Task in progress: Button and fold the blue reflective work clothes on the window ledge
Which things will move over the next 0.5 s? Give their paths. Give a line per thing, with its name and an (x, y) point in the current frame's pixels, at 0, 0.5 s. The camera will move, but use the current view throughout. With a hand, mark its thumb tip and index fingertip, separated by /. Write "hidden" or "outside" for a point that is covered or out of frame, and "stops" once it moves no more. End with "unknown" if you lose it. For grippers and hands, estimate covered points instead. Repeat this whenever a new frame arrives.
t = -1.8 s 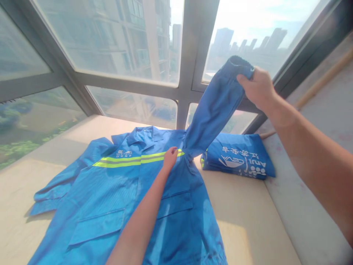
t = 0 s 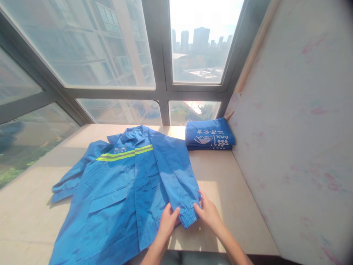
left hand: (181, 206)/(179, 202) (172, 208)/(172, 204)

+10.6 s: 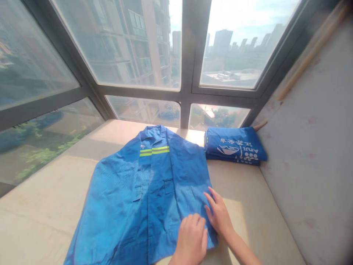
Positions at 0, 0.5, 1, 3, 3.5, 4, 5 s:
blue work jacket with reflective stripes: (150, 190) (151, 189) (150, 188) hidden (148, 197) stops
left hand: (203, 231)/(205, 225) (218, 229)/(210, 220) (206, 233)/(203, 217) unknown
right hand: (207, 205)/(203, 195) (209, 207)/(209, 216) (202, 166)/(200, 169) unknown

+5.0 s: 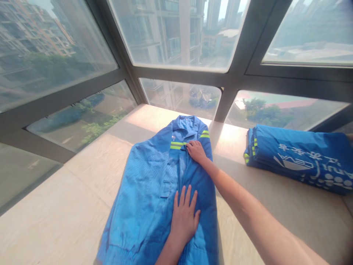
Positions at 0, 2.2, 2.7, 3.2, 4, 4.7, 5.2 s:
blue work jacket with reflective stripes: (174, 188) (195, 196) (205, 197) (211, 193) (219, 195) stops
right hand: (188, 148)/(186, 146) (171, 141)/(172, 141) (201, 151)/(201, 144) (198, 148)/(192, 142) (194, 160)/(193, 152) (199, 171)/(196, 161) (201, 167)/(199, 155)

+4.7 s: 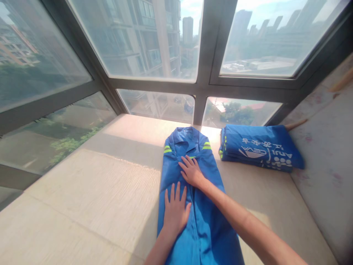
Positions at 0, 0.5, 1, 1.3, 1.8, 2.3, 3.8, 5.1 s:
blue work jacket with reflective stripes: (192, 191) (192, 191) (192, 191) (192, 191) (192, 191) (197, 201) (193, 194) (193, 187)
left hand: (188, 203)/(187, 188) (186, 190)/(185, 177) (190, 190)/(188, 180) (187, 231)/(192, 216) outside/(186, 240) outside/(190, 253) (159, 193)/(174, 193) (168, 212)/(169, 208)
right hand: (181, 173)/(178, 164) (183, 169)/(181, 158) (198, 217)/(195, 200) (197, 217)/(195, 200) outside/(208, 241) outside/(197, 260) (192, 170)/(192, 177) (231, 201)/(225, 201)

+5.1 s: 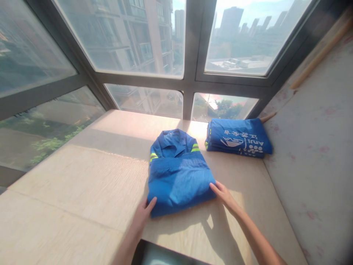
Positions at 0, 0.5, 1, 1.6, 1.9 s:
blue work jacket with reflective stripes: (179, 173) (179, 179) (180, 180) (179, 179) (182, 189)
left hand: (156, 196)/(158, 194) (157, 203)/(154, 207) (158, 199)/(158, 187) (175, 188)/(176, 174) (176, 196)/(175, 180)
right hand: (210, 183)/(207, 185) (210, 188)/(210, 192) (206, 184)/(205, 175) (187, 182)/(184, 170) (190, 192)/(186, 178)

